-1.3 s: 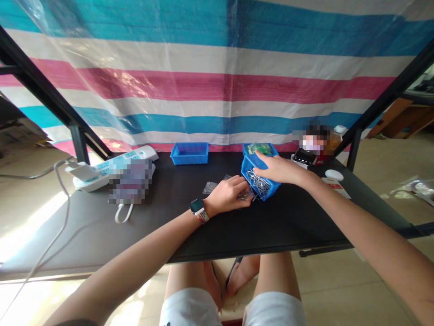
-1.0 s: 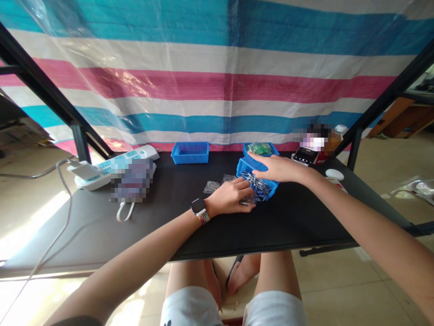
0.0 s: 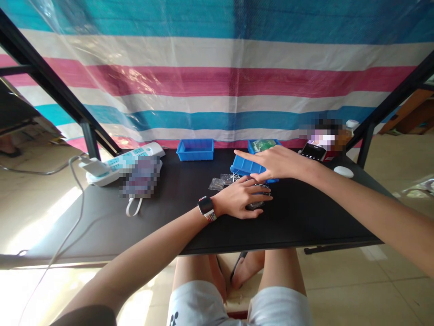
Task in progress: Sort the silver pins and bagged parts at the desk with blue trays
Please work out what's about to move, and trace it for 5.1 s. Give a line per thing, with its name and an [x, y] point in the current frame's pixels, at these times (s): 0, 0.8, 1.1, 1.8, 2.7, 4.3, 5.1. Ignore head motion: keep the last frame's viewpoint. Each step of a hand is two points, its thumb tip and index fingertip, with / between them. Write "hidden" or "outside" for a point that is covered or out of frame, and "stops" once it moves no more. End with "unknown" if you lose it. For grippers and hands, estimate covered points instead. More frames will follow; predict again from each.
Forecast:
blue plastic tray: [252, 168] [264, 145] [241, 139] [235, 150] stops
blue plastic tray: [264, 147] [264, 147] [264, 147] [264, 147] [264, 147] [269, 149] [295, 163]
pile of green bagged parts: [264, 145] [264, 145] [264, 145] [264, 145] [264, 145] [266, 146] [289, 160]
left hand: [262, 212]/[273, 202] [252, 181]/[248, 171] [253, 183]/[250, 176] [252, 180]/[250, 176] [210, 157]/[211, 155] [218, 162]/[223, 152] [249, 190]/[257, 173]
right hand: [252, 175]/[237, 151] [266, 141]/[262, 123] [241, 129]/[239, 130] [231, 143]/[225, 140] [235, 158]/[225, 155] [273, 142]/[274, 143] [303, 156]/[304, 153]

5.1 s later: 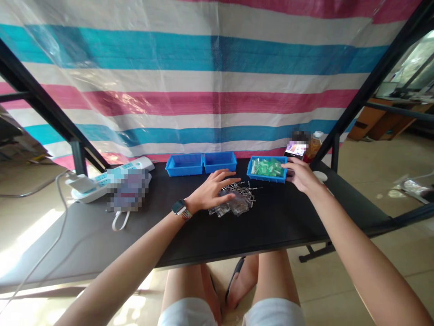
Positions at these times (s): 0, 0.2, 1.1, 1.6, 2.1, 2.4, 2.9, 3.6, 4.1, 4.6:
blue plastic tray: [267, 169] [266, 177] [265, 174] [274, 168] [259, 159] [253, 161] stops
pile of green bagged parts: [267, 168] [265, 177] [251, 188] [251, 194] stops
left hand: [234, 197]/[241, 181] [244, 215]/[253, 194] [252, 224]/[256, 203] [254, 228]/[264, 213] stops
right hand: [280, 164]/[282, 161] [280, 178]/[282, 169] [272, 192]/[269, 179] [282, 185]/[283, 171] [271, 151]/[269, 149] [265, 154]/[262, 151] [261, 155]/[259, 152] [260, 156]/[258, 155] [263, 155]/[264, 149] [265, 157]/[263, 153]

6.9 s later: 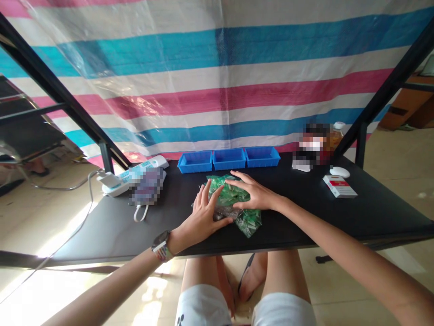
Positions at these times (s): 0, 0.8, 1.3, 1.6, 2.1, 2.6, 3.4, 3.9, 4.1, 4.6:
pile of green bagged parts: [233, 198] [228, 197] [227, 187] [226, 181] [223, 174] [222, 168] [222, 188] stops
bunch of clear bagged parts: [224, 212] [222, 208] [223, 199] [222, 187] [218, 178] [212, 161] [212, 194] [213, 194] [215, 197] [217, 200]
left hand: [229, 219]/[222, 186] [220, 218]/[229, 186] [224, 195]/[227, 184] [222, 184]/[221, 185] [222, 175]/[221, 179] [220, 162]/[219, 168] [218, 174]/[208, 184] [206, 200]/[209, 178] [217, 204]/[214, 180] [220, 203]/[213, 178]
right hand: [235, 207]/[226, 180] [238, 220]/[227, 189] [232, 194]/[227, 184] [229, 184]/[228, 180] [227, 174]/[228, 175] [222, 158]/[226, 163] [229, 172]/[232, 172] [240, 200]/[240, 175] [230, 213]/[229, 180] [236, 191]/[230, 173]

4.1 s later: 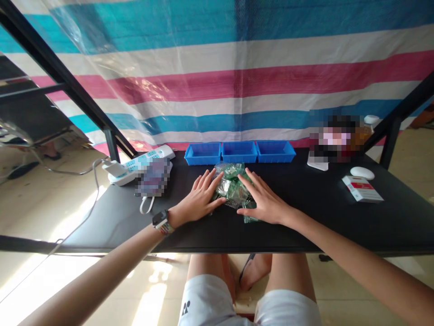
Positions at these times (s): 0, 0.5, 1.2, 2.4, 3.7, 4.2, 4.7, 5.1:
pile of green bagged parts: [233, 187] [234, 186] [237, 189] [238, 195] [241, 190] stops
left hand: [225, 200]/[223, 174] [229, 200]/[223, 172] [237, 210]/[234, 175] [241, 211]/[236, 179] [230, 202]/[227, 181] [232, 210]/[228, 180] [236, 224]/[244, 188] [248, 218]/[245, 184]
right hand: [239, 210]/[240, 175] [247, 188]/[241, 168] [239, 175]/[235, 163] [249, 191]/[242, 176] [241, 217]/[227, 217] [252, 207]/[237, 206] [254, 185]/[252, 170] [250, 188]/[244, 173]

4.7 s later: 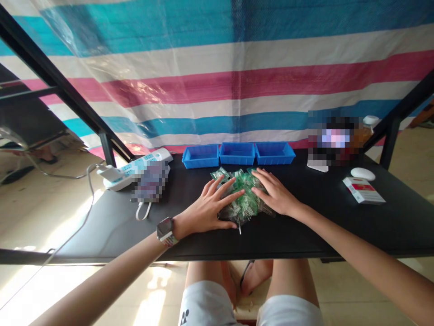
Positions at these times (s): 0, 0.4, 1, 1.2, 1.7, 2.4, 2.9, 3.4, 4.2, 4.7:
left hand: [236, 229]/[244, 192] [248, 223]/[244, 188] [247, 231]/[244, 190] [242, 214]/[243, 187] [216, 164]/[220, 152] [215, 162]/[220, 154] [217, 166]/[224, 155] stops
right hand: [253, 188]/[251, 172] [250, 191]/[244, 176] [259, 175]/[251, 167] [259, 162]/[251, 157] [251, 160]/[243, 157] [254, 160]/[245, 156] [262, 159]/[258, 155] [263, 159]/[257, 154] [263, 159]/[258, 151] [265, 159]/[259, 157]

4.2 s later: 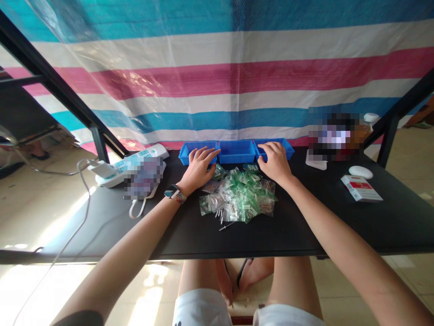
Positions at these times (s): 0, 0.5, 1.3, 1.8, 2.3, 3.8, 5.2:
small green parts bag: [251, 168] [251, 168] [251, 168] [251, 168] [251, 168] [255, 170] [248, 157]
right hand: [262, 156]/[257, 148] [264, 156]/[257, 154] [263, 157]/[257, 156] [259, 156]/[257, 155] [260, 157]/[258, 155] [258, 175]/[250, 173] [253, 156]/[259, 157]

